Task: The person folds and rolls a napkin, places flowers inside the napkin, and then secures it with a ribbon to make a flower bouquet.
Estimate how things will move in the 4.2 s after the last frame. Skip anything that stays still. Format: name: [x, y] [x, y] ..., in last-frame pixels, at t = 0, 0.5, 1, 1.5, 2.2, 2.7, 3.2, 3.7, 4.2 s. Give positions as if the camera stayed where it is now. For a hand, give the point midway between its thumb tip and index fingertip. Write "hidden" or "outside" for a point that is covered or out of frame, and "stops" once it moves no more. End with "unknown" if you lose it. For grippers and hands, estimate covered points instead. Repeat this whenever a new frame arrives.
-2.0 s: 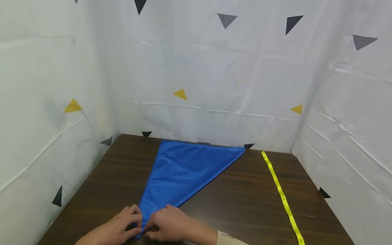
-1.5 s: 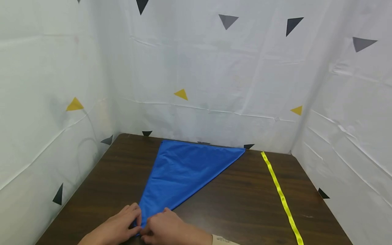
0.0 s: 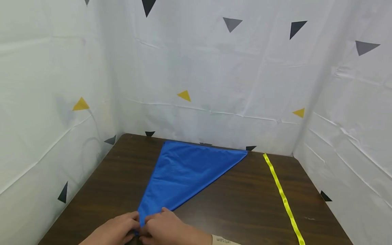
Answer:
left hand: [142, 232] [143, 230] [143, 229] [144, 227] [143, 226] [143, 224] [145, 224] stops
right hand: [144, 234] [141, 236] [143, 235] [145, 233] [140, 235] [142, 232] [149, 225] [146, 226] [147, 229]

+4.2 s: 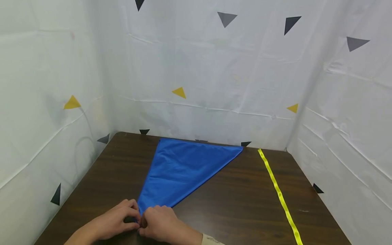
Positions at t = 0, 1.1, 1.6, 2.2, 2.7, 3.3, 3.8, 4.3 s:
right hand: [144, 227] [149, 227] [147, 225] [147, 224] [148, 224] [149, 225] stops

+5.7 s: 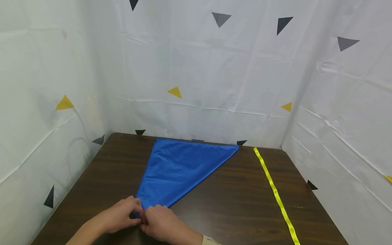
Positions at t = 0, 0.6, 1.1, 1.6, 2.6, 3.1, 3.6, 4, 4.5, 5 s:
left hand: [147, 219] [148, 217] [148, 218] [149, 217] [150, 214] [149, 213] [151, 212] stops
right hand: [148, 224] [154, 221] [154, 221] [152, 220] [153, 220] [153, 220] [157, 217] stops

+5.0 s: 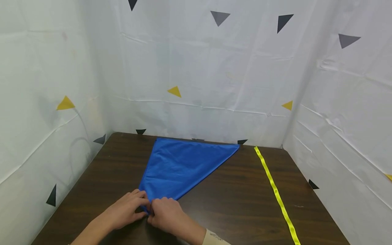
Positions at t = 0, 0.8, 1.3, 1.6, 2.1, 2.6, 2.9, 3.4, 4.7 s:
left hand: [153, 210] [154, 208] [156, 206] [156, 206] [158, 204] [157, 202] [158, 202] [157, 203] [161, 197]
right hand: [158, 215] [161, 213] [163, 211] [162, 209] [162, 207] [161, 208] [164, 209] [165, 207] [168, 202]

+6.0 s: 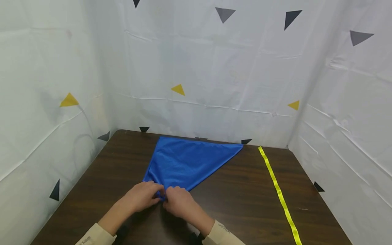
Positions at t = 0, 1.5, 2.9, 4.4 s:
left hand: [165, 195] [166, 192] [171, 189] [177, 185]
right hand: [172, 200] [173, 198] [177, 194] [181, 191]

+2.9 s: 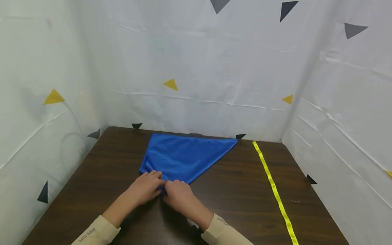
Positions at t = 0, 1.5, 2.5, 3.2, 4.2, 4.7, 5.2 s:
left hand: [166, 187] [171, 183] [169, 179] [171, 176] [175, 174] stops
right hand: [171, 192] [175, 189] [179, 187] [178, 185] [181, 183] stops

